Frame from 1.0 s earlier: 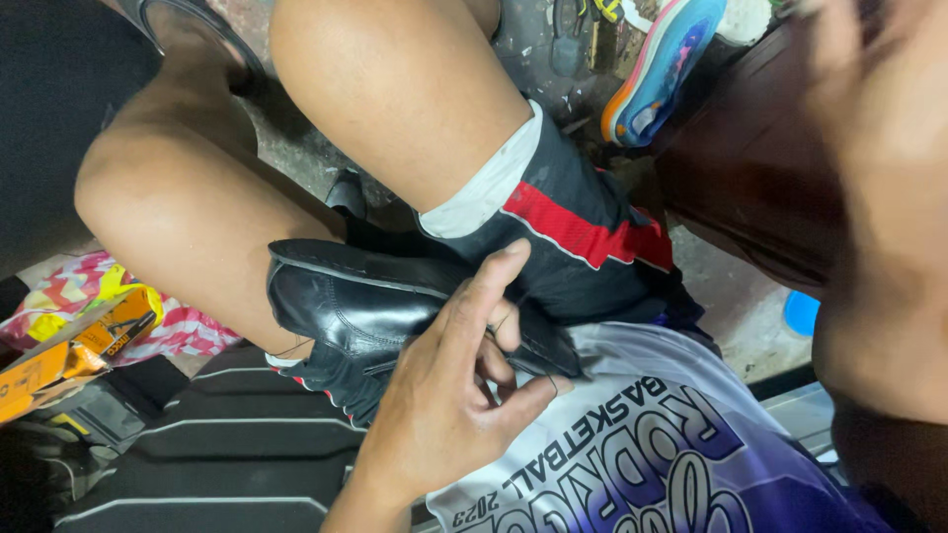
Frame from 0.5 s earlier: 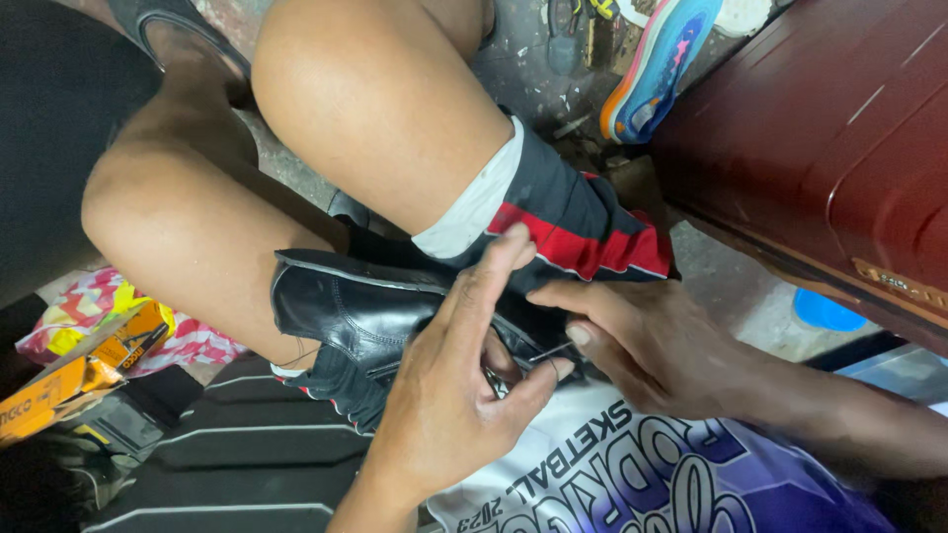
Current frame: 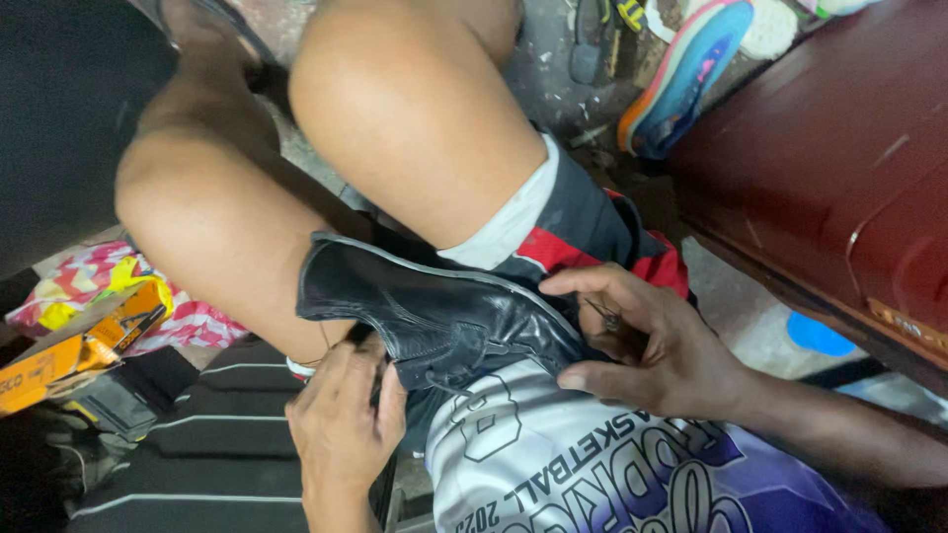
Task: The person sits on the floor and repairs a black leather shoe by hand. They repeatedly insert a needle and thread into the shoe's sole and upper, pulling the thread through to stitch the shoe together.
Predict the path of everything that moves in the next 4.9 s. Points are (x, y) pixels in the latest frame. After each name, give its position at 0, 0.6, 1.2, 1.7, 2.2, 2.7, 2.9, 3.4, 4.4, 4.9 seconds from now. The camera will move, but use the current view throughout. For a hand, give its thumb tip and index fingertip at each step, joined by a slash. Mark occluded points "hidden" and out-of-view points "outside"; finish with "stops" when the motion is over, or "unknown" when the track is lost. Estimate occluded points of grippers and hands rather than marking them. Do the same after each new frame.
black leather shoe: (437, 314) (432, 316) (431, 320) (433, 315) (429, 320) (436, 323) (436, 319) (431, 316) (423, 330) (442, 374)
wooden-handled stitching awl: (607, 318) (591, 313) (586, 313) (594, 326) (560, 305) (627, 245) (654, 220) (572, 256) (574, 291) (562, 372)
left hand: (386, 361)/(374, 342) (390, 365)/(364, 366) (220, 364)/(229, 370) (442, 356)/(435, 312) (446, 354)/(437, 315) (427, 363)/(440, 327) (436, 366)/(428, 316) (448, 355)/(440, 321) (504, 400)/(486, 345) (467, 452)/(441, 376)
right hand: (572, 382)/(552, 291) (557, 381)/(538, 300) (554, 379)/(535, 301) (551, 384)/(529, 293) (569, 375)/(517, 255) (619, 287)/(640, 307) (654, 238)/(657, 284) (554, 268)/(576, 299) (579, 248)/(552, 305) (611, 365)/(551, 355)

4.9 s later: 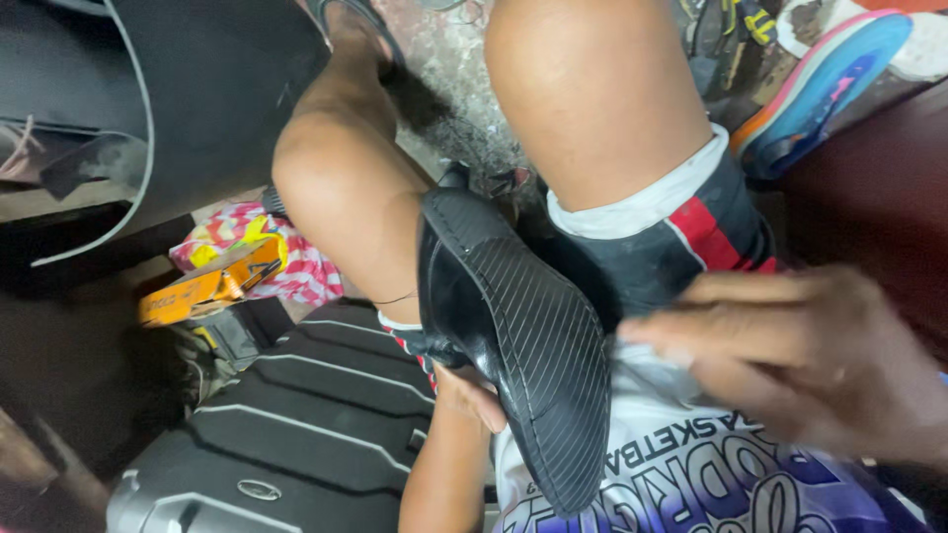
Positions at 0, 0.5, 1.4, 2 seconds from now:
black leather shoe: (511, 338) (506, 328) (485, 307) (485, 303)
wooden-handled stitching awl: (637, 345) (561, 413) (554, 382) (568, 371)
left hand: (525, 416)/(510, 338) (522, 411)/(522, 340) (510, 390)/(494, 294) (527, 383)/(506, 298)
right hand: (689, 346)/(629, 326) (623, 427)/(571, 396) (632, 400)/(563, 369) (654, 394)/(578, 358)

